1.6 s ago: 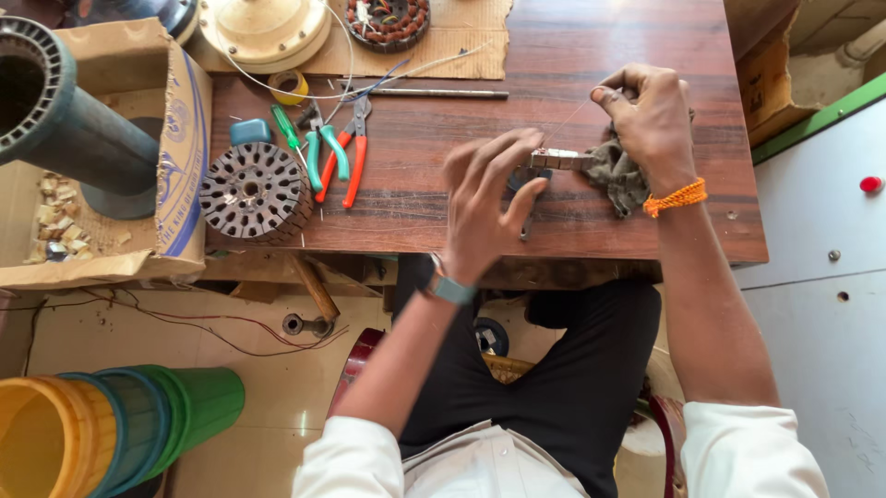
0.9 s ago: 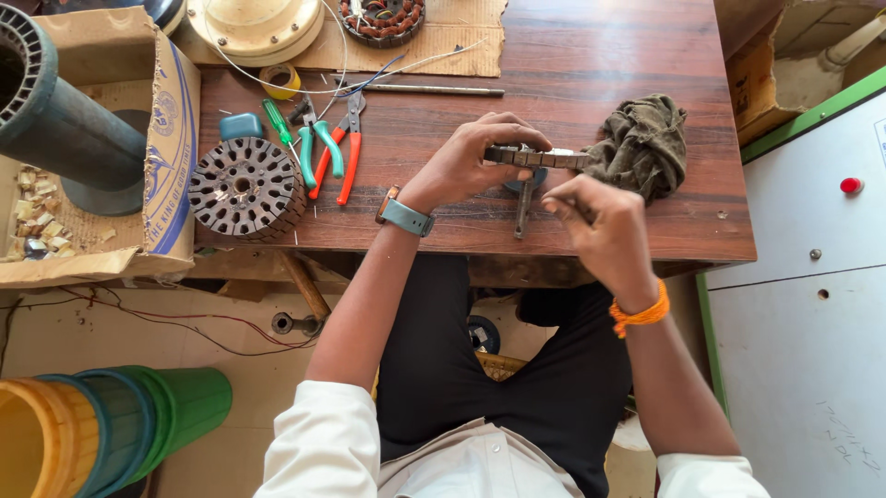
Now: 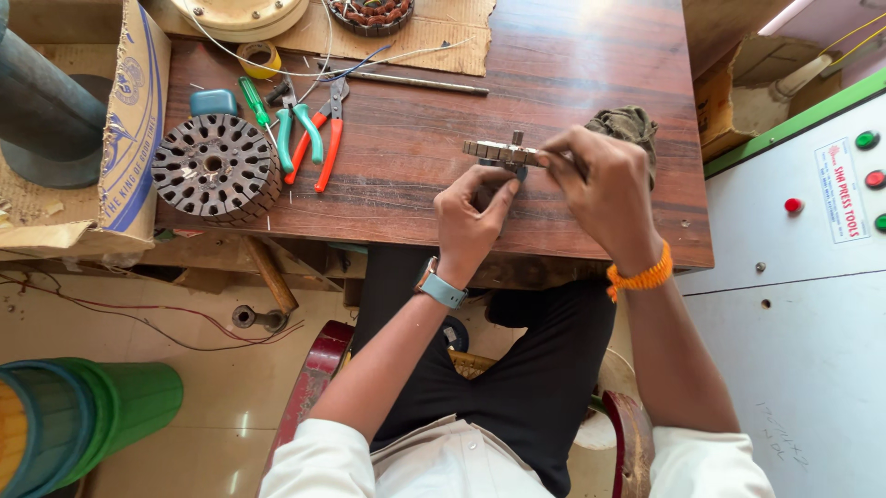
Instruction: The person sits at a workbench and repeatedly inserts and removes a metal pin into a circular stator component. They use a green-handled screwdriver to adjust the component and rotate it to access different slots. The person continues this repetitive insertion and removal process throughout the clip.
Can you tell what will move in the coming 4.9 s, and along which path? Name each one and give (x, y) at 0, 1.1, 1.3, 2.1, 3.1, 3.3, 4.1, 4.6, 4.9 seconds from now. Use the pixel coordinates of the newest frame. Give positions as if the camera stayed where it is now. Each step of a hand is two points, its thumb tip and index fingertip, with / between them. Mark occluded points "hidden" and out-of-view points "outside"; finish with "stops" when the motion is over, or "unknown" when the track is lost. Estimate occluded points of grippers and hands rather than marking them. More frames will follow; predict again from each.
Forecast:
thin slotted metal stator disc: (511, 154) (519, 158) (517, 157) (517, 153) (517, 153) (530, 157) (516, 153) stops
thin metal pin: (534, 156) (546, 165) (547, 166) hidden hidden hidden hidden hidden (520, 145)
left hand: (513, 183)/(511, 178) (513, 172)/(525, 142) (513, 172)/(522, 144) (500, 202)/(512, 192) (509, 170)/(501, 160) (534, 177)/(549, 137) (520, 166)/(539, 123) (516, 197)/(515, 192) (512, 177)/(509, 183)
right hand: (542, 152)/(547, 152) (583, 138)/(584, 133) (564, 173)/(563, 165) (536, 228)/(537, 219) (558, 112)/(561, 110) (571, 116)/(572, 114) (522, 195)/(524, 189) (553, 218)/(546, 208) (529, 134)/(536, 132)

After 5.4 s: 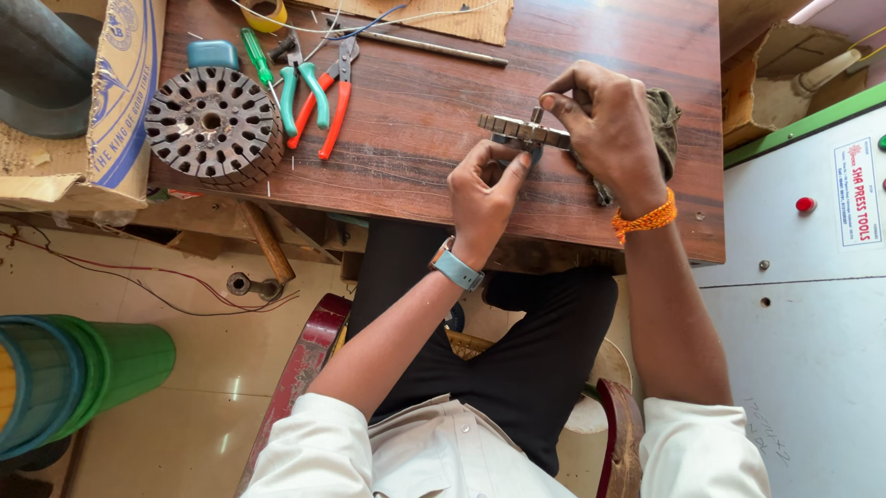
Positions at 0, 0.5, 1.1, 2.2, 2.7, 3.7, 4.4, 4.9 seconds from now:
thin metal pin: (539, 113) (549, 104) hidden (542, 153) (539, 153) hidden hidden (530, 117)
left hand: (527, 155)/(522, 158) (530, 162)/(523, 160) (523, 150)/(513, 142) (516, 153)/(547, 124) (508, 151)/(544, 123) (511, 153)/(539, 102) (502, 194)/(511, 183) (516, 161)/(517, 160)
right hand: (545, 100)/(550, 97) (552, 101)/(562, 105) (557, 93)/(560, 91) (548, 156)/(549, 156) (545, 163)/(545, 160) (529, 184)/(529, 176) (538, 225)/(533, 210) (540, 109)/(541, 105)

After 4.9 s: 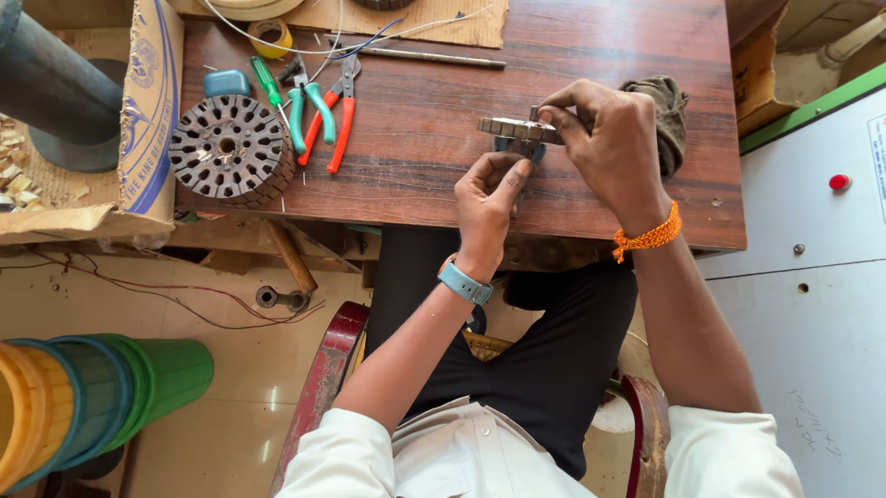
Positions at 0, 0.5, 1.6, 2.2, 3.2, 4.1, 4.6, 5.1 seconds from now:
thin slotted metal stator disc: (525, 130) (525, 130) (539, 133) (541, 132) (541, 132) (545, 134) (542, 135) (549, 138)
thin metal pin: (536, 116) (570, 91) hidden (543, 179) hidden (567, 153) hidden hidden
left hand: (525, 161)/(527, 160) (540, 146)/(535, 142) (533, 156)/(551, 119) (532, 184)/(526, 171) (539, 165)/(535, 135) (546, 162)/(573, 125) (544, 162)/(564, 125) (552, 142)/(554, 103)
right hand: (545, 108)/(546, 104) (570, 76)/(574, 75) (542, 196)/(542, 187) (559, 181)/(561, 172) (601, 88)/(599, 85) (574, 163)/(575, 162) (545, 218)/(543, 210) (527, 205)/(537, 202)

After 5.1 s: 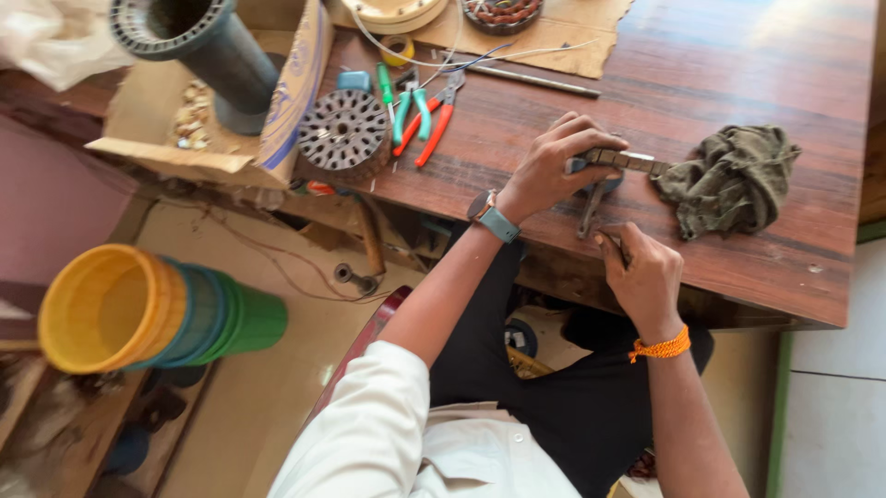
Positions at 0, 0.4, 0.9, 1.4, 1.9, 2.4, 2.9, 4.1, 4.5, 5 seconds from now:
left hand: (633, 173)/(643, 135) (642, 152)/(652, 92) (641, 155)/(655, 115) (617, 174)/(629, 126) (602, 176)/(616, 139) (584, 192)/(602, 149) (588, 199)/(606, 154) (610, 186)/(658, 131) (621, 211)/(639, 141) (625, 207)/(631, 170)
right hand: (597, 232)/(609, 231) (597, 206)/(607, 205) (619, 206)/(626, 205) (620, 212)/(629, 212) (616, 217)/(620, 217) (613, 216)/(616, 218) (620, 224)/(624, 232) (657, 232)/(654, 242) (659, 238)/(655, 244) (648, 240)/(644, 249)

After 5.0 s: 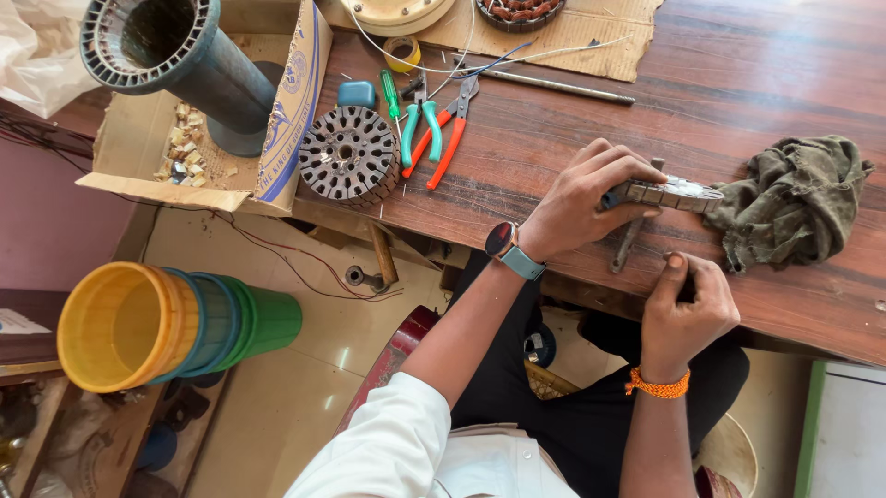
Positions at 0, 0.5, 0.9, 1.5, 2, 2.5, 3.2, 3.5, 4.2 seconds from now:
thin slotted metal stator disc: (669, 195) (654, 188) (651, 191) (629, 184) (648, 193) (637, 190) (615, 184) (624, 184) (631, 183)
left hand: (654, 218)/(662, 179) (636, 215)/(656, 167) (629, 210)/(643, 174) (613, 210)/(626, 161) (631, 214)/(642, 182) (614, 210)/(629, 177) (593, 203)/(607, 171) (604, 203)/(617, 172) (610, 202)/(626, 174)
right hand: (679, 251)/(674, 259) (665, 246)/(662, 254) (663, 253)/(660, 255) (645, 243)/(644, 247) (658, 249)/(659, 255) (647, 248)/(645, 255) (631, 244)/(628, 248) (636, 245)/(636, 249) (643, 244)/(644, 250)

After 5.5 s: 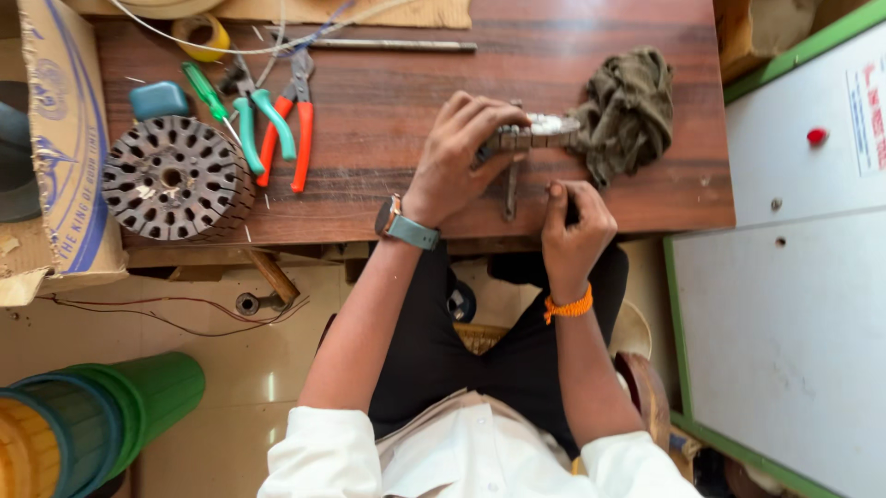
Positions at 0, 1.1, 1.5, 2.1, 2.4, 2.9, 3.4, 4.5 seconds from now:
left hand: (518, 156)/(522, 119) (503, 138)/(531, 96) (509, 138)/(530, 113) (512, 138)/(535, 113) (511, 140)/(534, 116) (513, 143)/(536, 117) (519, 150)/(535, 119) (504, 154)/(514, 110)
right hand: (560, 181)/(558, 188) (535, 170)/(529, 139) (541, 170)/(533, 139) (538, 179)/(520, 162) (545, 169)/(541, 145) (557, 178)/(538, 142) (547, 167)/(537, 145) (552, 143)/(547, 139)

